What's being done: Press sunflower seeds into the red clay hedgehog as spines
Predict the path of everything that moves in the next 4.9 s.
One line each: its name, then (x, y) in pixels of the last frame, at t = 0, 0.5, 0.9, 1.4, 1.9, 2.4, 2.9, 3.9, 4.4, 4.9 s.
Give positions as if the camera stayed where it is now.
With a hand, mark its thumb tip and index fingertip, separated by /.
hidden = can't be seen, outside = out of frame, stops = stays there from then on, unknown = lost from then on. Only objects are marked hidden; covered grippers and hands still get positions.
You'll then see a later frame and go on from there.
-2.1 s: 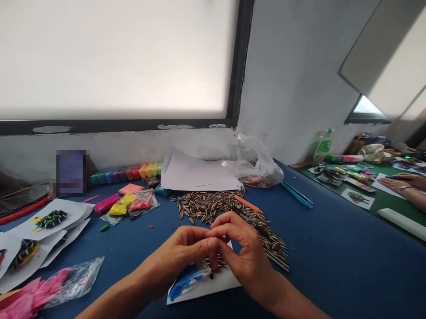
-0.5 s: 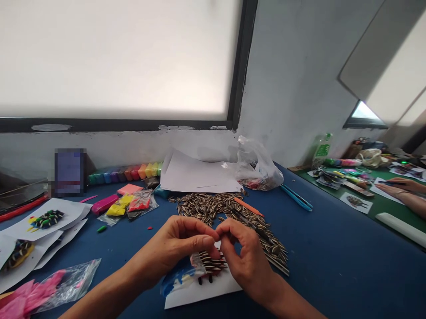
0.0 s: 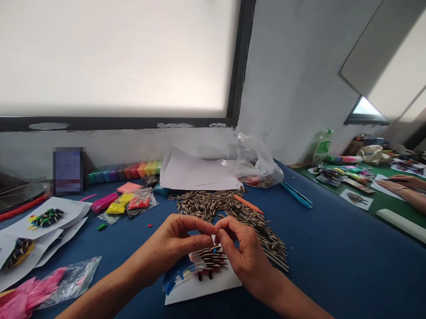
small plastic bag of blue clay: (181, 275) (178, 273) (176, 267) (175, 258) (173, 266) (160, 249) stops
left hand: (218, 238)/(219, 237) (214, 239)/(211, 236) (210, 222)/(202, 243) (207, 215)/(206, 233) (205, 226)/(195, 250) (178, 237)/(181, 239) stops
right hand: (221, 230)/(215, 240) (223, 222)/(219, 241) (217, 225)/(214, 231) (216, 221)/(215, 221) (208, 233)/(207, 237) (204, 248)/(199, 255) (201, 254)/(196, 261) (204, 253)/(195, 262) (208, 251)/(207, 259) (206, 251)/(205, 260)

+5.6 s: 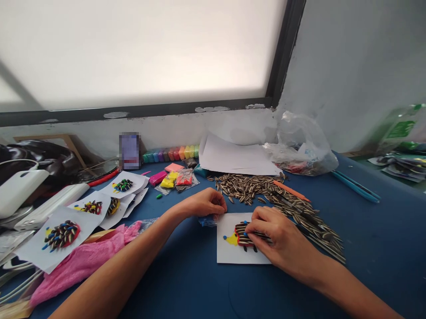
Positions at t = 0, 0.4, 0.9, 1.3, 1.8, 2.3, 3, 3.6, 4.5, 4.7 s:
small plastic bag of blue clay: (208, 222) (208, 221) (208, 221) (208, 220) (208, 221) (208, 221) (213, 212) (247, 232) (252, 209) (253, 209)
left hand: (223, 213)/(224, 215) (224, 212)/(225, 215) (224, 213)/(224, 215) (223, 213)/(225, 215) (223, 213)/(224, 214) (224, 213)/(225, 215) (233, 196)/(231, 201) (257, 198)/(259, 204) (257, 203)/(253, 202) (261, 207)/(256, 209)
right hand: (251, 231)/(249, 240) (253, 233)/(251, 241) (254, 230)/(248, 238) (264, 227)/(248, 230) (263, 232)/(247, 233) (262, 232)/(246, 234) (257, 218)/(252, 223) (251, 226)/(246, 236) (260, 213)/(260, 216) (261, 210)/(263, 213)

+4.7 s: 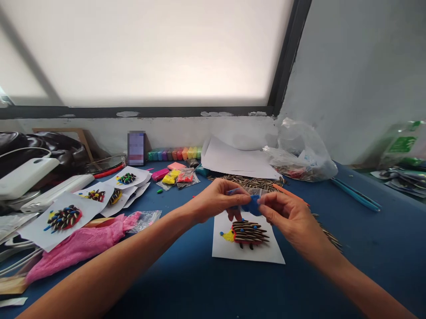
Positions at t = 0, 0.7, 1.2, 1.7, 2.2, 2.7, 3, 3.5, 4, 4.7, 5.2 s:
small plastic bag of blue clay: (250, 203) (252, 204) (249, 208) (251, 210) (252, 210) (251, 207) (220, 190) (226, 199) (221, 197) (216, 202) (211, 208)
small blue clay ball: hidden hidden hidden hidden hidden (258, 211) (260, 203) hidden hidden hidden hidden
left hand: (257, 200)/(253, 204) (255, 198)/(253, 207) (256, 195)/(249, 209) (258, 209)/(256, 212) (260, 210)/(254, 209) (256, 203)/(247, 204) (228, 183)/(222, 187) (232, 192)/(226, 193) (227, 184)/(224, 190) (227, 182)/(229, 196) (229, 189)/(229, 200)
right hand: (257, 204)/(260, 208) (258, 204)/(252, 194) (255, 208)/(251, 199) (256, 210)/(247, 205) (257, 210)/(252, 208) (258, 211)/(260, 216) (261, 204)/(256, 205) (256, 203)/(258, 208) (258, 208)/(261, 213) (255, 215)/(259, 222) (258, 221)/(254, 224)

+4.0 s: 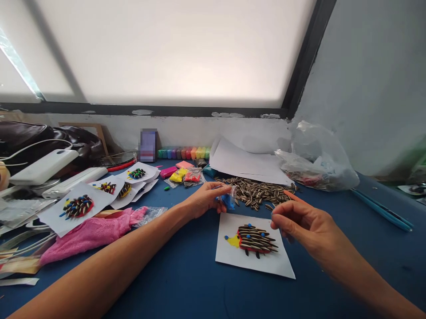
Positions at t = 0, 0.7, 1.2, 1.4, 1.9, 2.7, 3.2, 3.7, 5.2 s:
small plastic bag of blue clay: (228, 199) (223, 204) (216, 210) (217, 214) (222, 219) hidden hidden hidden hidden
left hand: (235, 186)/(232, 193) (235, 184)/(236, 199) (237, 192)/(236, 203) (239, 201)/(238, 208) (237, 209)/(238, 214) stops
right hand: (268, 214)/(271, 220) (265, 221)/(268, 230) (267, 228)/(262, 231) (267, 232)/(268, 242) (266, 237)/(265, 245) (264, 233)/(266, 245) (262, 234)/(263, 244) (264, 233)/(266, 244) (264, 236)/(258, 241)

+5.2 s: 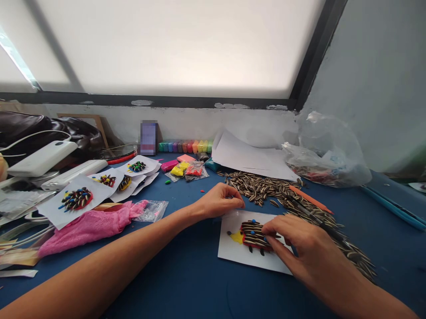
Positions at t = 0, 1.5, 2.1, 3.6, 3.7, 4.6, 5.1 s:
small plastic bag of blue clay: hidden hidden (266, 211) (290, 203) stops
white card with red clay and seed hedgehog: (257, 239) (257, 239) (257, 239) (257, 239) (253, 237) (242, 228) (245, 219)
small blue clay ball: (266, 237) (266, 239) (266, 239) (266, 239) (263, 238) (249, 230) (252, 221)
left hand: (243, 205)/(242, 210) (244, 206)/(243, 211) (269, 200)/(267, 199) (225, 209)/(226, 209) (224, 206)/(225, 207) (226, 198)/(226, 198) (229, 182)/(227, 192)
right hand: (270, 234)/(263, 239) (266, 224)/(252, 217) (278, 209)/(272, 218) (282, 219)/(279, 221) (279, 220)/(274, 223) (258, 223)/(260, 233) (263, 216)/(261, 227)

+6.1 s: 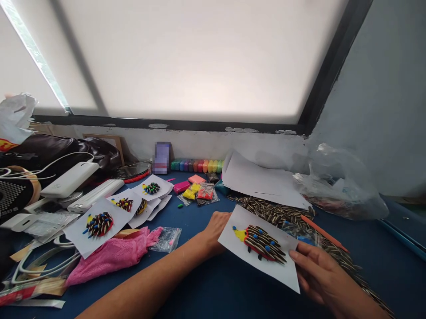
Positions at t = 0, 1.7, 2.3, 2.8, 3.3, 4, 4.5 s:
small plastic bag of blue clay: (301, 237) (301, 237) (301, 237) (301, 237) (301, 237) (304, 235) (301, 222)
white card with red clay and seed hedgehog: (261, 246) hidden (141, 189) stops
left hand: (239, 234)/(234, 233) (241, 231)/(241, 226) (243, 223)/(241, 220) (239, 227)/(239, 218) (236, 222)/(246, 207) (242, 221)/(245, 219) (269, 239)/(268, 216)

